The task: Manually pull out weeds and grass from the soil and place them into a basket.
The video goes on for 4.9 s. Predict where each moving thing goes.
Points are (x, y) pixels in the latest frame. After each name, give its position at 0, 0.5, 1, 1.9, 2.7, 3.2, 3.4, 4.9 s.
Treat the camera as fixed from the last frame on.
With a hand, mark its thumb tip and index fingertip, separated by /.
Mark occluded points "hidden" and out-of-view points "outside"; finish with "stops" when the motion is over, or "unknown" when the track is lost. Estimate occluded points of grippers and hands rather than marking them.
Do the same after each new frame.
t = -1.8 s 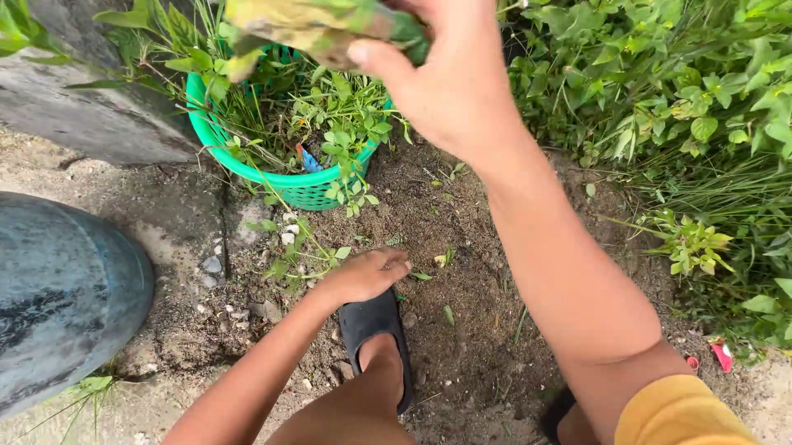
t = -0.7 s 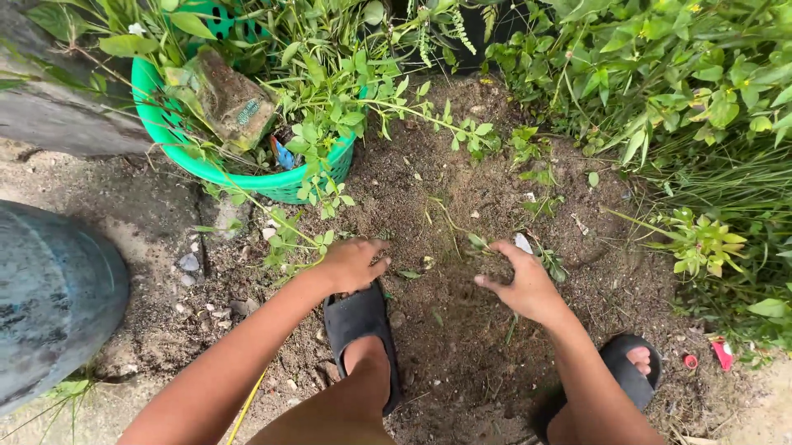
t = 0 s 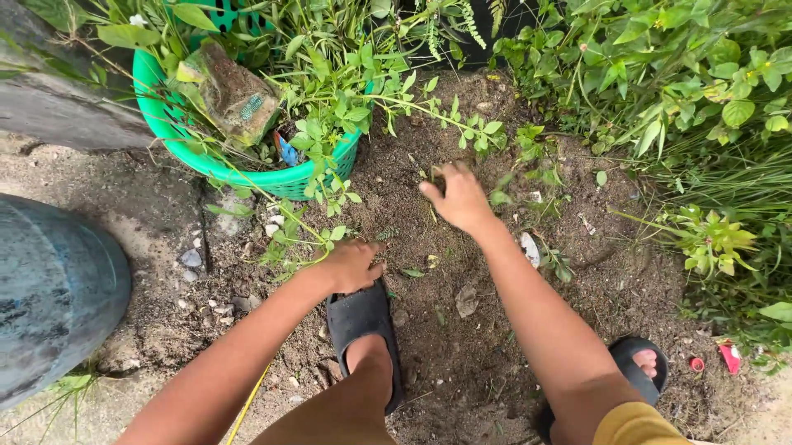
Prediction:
bunch of thin weed stems: (436, 183) (403, 226) (503, 170) (477, 148) (498, 102) (375, 204) (83, 0) hidden
left hand: (380, 268)/(376, 246) (386, 266)/(371, 268) (387, 258)/(386, 244) (379, 258)/(377, 249) (364, 274)/(364, 257) (363, 280)/(352, 269) (371, 287)/(373, 271) (320, 337)/(330, 318)
right hand: (424, 188)/(440, 176) (392, 230)/(404, 227) (497, 182)/(495, 192) (466, 143)/(462, 146) (476, 117)/(484, 115) (355, 218)/(399, 208) (104, 59)/outside (480, 21)/outside

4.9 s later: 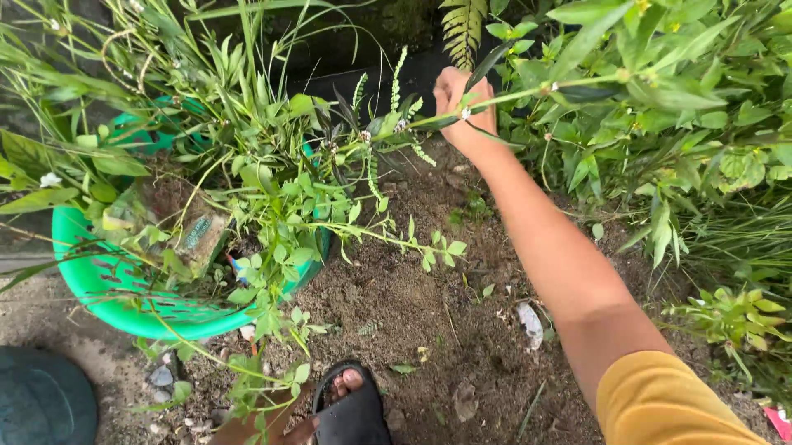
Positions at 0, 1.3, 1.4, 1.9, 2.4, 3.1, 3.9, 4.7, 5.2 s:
dry brown leaf: (465, 400) (465, 400) (465, 400) (559, 367) (222, 269) (220, 228) stops
left hand: outside/(315, 442) (408, 386)/(404, 381) (410, 387)/(405, 382) (440, 414)/(436, 397) (157, 358)/(109, 291) (369, 389)/(371, 357) (405, 337)/(400, 339) (390, 359)/(385, 347) (381, 364)/(399, 334)
right hand: (439, 105)/(438, 80) (498, 326)/(484, 318) (481, 349)/(482, 341) (536, 371)/(542, 353) (294, 322)/(335, 283) (349, 421)/(346, 389) (423, 298)/(424, 327) (518, 361)/(521, 387) unknown

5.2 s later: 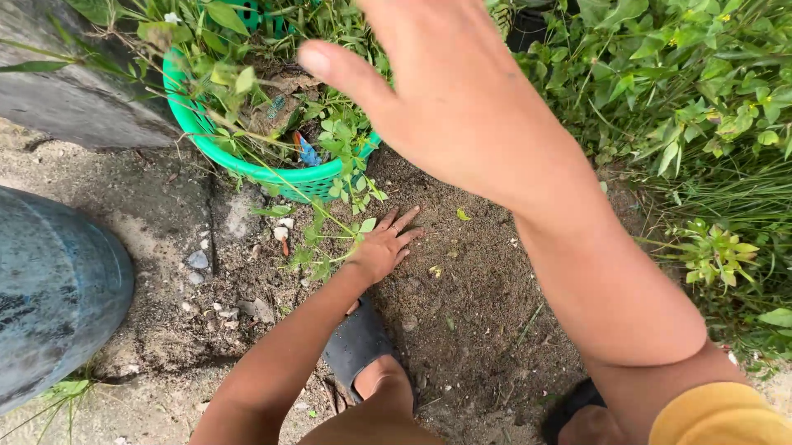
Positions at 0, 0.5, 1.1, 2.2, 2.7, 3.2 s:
left hand: (404, 253)/(423, 231) (367, 261)/(373, 243) (383, 251)/(388, 246) (264, 245)/(254, 240) (251, 242)/(248, 241) unknown

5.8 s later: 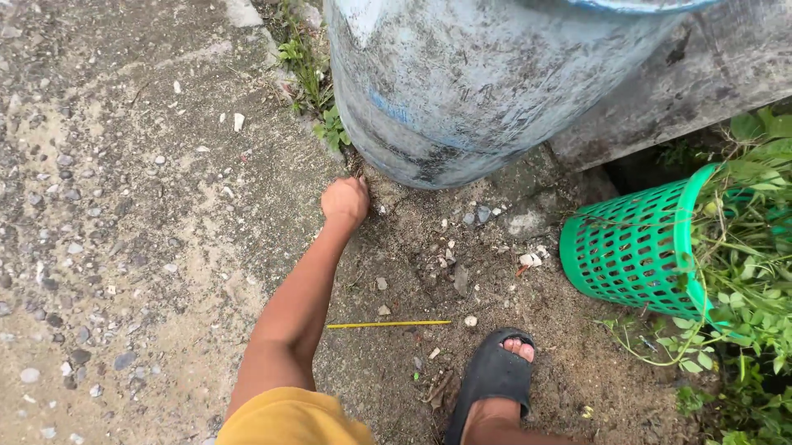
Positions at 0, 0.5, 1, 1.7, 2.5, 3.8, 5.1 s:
tuft of long grass: (359, 177) (363, 225) (569, 358) (596, 431) (569, 427) hidden hidden
small leafy weed clump: (330, 129) (330, 129) (330, 129) (293, 107) (327, 149) hidden hidden
left hand: (363, 175)/(355, 193) (358, 254)/(359, 280) (552, 313)/(522, 279) (343, 136)/(335, 107) (328, 173)/(320, 187) outside outside

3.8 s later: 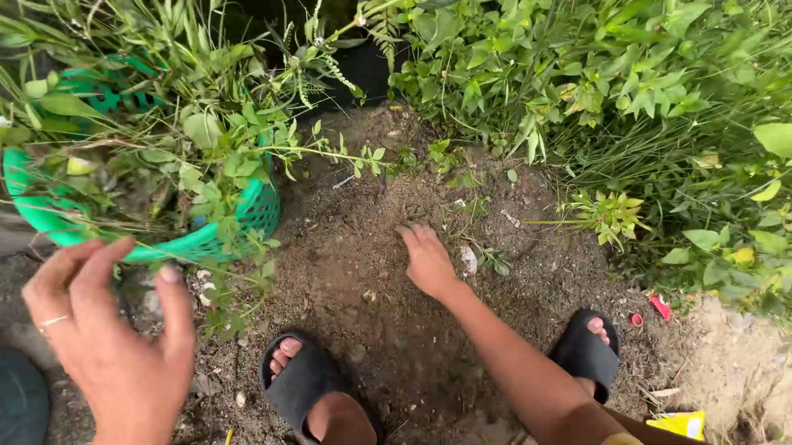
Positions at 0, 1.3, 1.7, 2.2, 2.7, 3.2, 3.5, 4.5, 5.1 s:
white plastic lid: (469, 260) (469, 260) (473, 256) (478, 251) (451, 302) (299, 146) (199, 185) (203, 175) (203, 175)
orange stalk: hidden hidden (412, 304) (412, 304) (425, 266) (282, 59) (264, 74) (236, 98) (236, 98)
brown twig: hidden hidden hidden (383, 249) (383, 258) (381, 272) (284, 229) hidden hidden
left hand: (177, 279)/(132, 259) (391, 313)/(412, 298) (334, 257)/(319, 245) (364, 269)/(352, 249) (374, 266)/(367, 262) (368, 292)/(362, 286) (252, 269)/(243, 264) (333, 289)/(328, 269) (336, 292)/(325, 267)
right hand: (412, 251)/(397, 230) (432, 106)/(420, 124) (453, 255)/(464, 236) (470, 269)/(480, 251) (429, 285)/(425, 282) (232, 89)/(229, 93) (158, 138)/(165, 106) (419, 250)/(423, 242) (384, 167)/(410, 113)

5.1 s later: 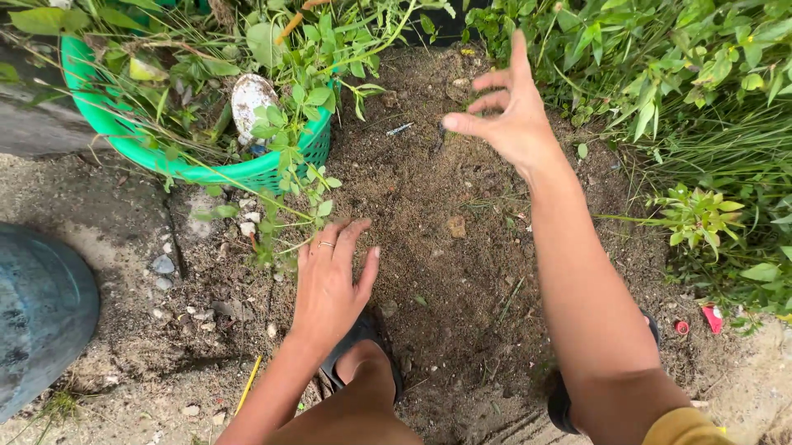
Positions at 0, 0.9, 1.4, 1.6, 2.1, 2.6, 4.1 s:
small blue-white stick: (398, 130) (398, 130) (395, 120) (418, 153) hidden hidden hidden
small tan stone: (457, 226) (376, 263) (339, 262) stops
left hand: (376, 253)/(368, 224) (325, 227)/(322, 203) (346, 251)/(356, 238) (370, 278)/(388, 259) (285, 146)/(261, 152) (409, 275)/(415, 254) (367, 236)/(354, 203)
right hand: (449, 121)/(491, 59) (407, 222)/(411, 219) (403, 126)/(399, 123) (419, 150)/(415, 144) (419, 212)/(411, 199) (471, 218)/(476, 206) (362, 214)/(364, 214)

